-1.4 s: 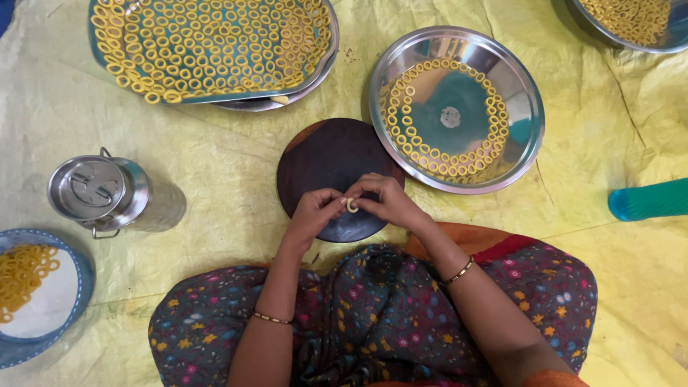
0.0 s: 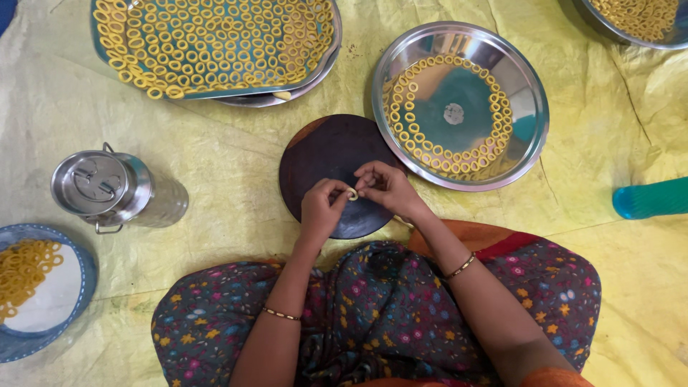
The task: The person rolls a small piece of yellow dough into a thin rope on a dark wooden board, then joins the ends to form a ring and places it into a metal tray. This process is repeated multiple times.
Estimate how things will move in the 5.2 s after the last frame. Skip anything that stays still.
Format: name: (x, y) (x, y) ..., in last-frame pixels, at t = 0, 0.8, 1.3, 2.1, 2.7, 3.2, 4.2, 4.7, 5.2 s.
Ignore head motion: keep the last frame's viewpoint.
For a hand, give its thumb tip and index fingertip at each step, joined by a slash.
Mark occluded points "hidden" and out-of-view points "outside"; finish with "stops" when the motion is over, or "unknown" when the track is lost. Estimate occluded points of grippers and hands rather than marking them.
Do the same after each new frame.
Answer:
yellow dough ring: (353, 195) (354, 201) (339, 189) (335, 183) (335, 184) (331, 183) (334, 182) (348, 184) (359, 172)
round steel tray: (460, 106) (460, 106) (460, 106) (461, 104) (471, 117) (469, 120) (472, 127) stops
left hand: (349, 193)/(348, 190) (348, 197)/(354, 198) (335, 187)/(341, 186) (337, 192)/(339, 179) (330, 185)/(337, 180) (323, 180)/(333, 182) (333, 185)/(335, 178) (340, 201)/(347, 182) (346, 194)/(345, 181)
right hand: (361, 195)/(356, 177) (358, 195)/(352, 180) (362, 183)/(358, 173) (426, 170)/(429, 166) (422, 175)/(426, 177) (426, 182)/(426, 181) (377, 184)/(379, 172) (356, 189)/(356, 179) (368, 175)/(364, 169)

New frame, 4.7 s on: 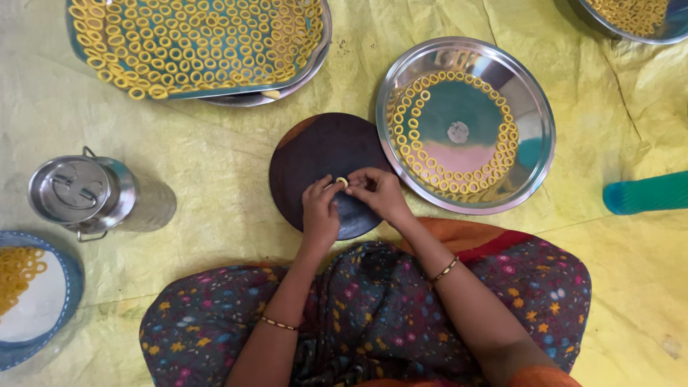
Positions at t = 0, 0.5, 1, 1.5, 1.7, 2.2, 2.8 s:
yellow dough ring: (342, 184) (353, 171) (431, 101) (447, 92) (441, 93) (437, 92) (433, 90)
left hand: (335, 201)/(342, 182) (340, 195)/(339, 181) (332, 181)/(331, 172) (325, 176)/(327, 167) (325, 174)/(328, 166) (324, 175)/(328, 168) (303, 175)/(304, 175)
right hand: (350, 189)/(350, 179) (362, 174)/(359, 168) (436, 108)/(437, 105) (451, 94)/(451, 92) (445, 93)/(444, 92) (443, 93)/(439, 91) (450, 104)/(452, 98)

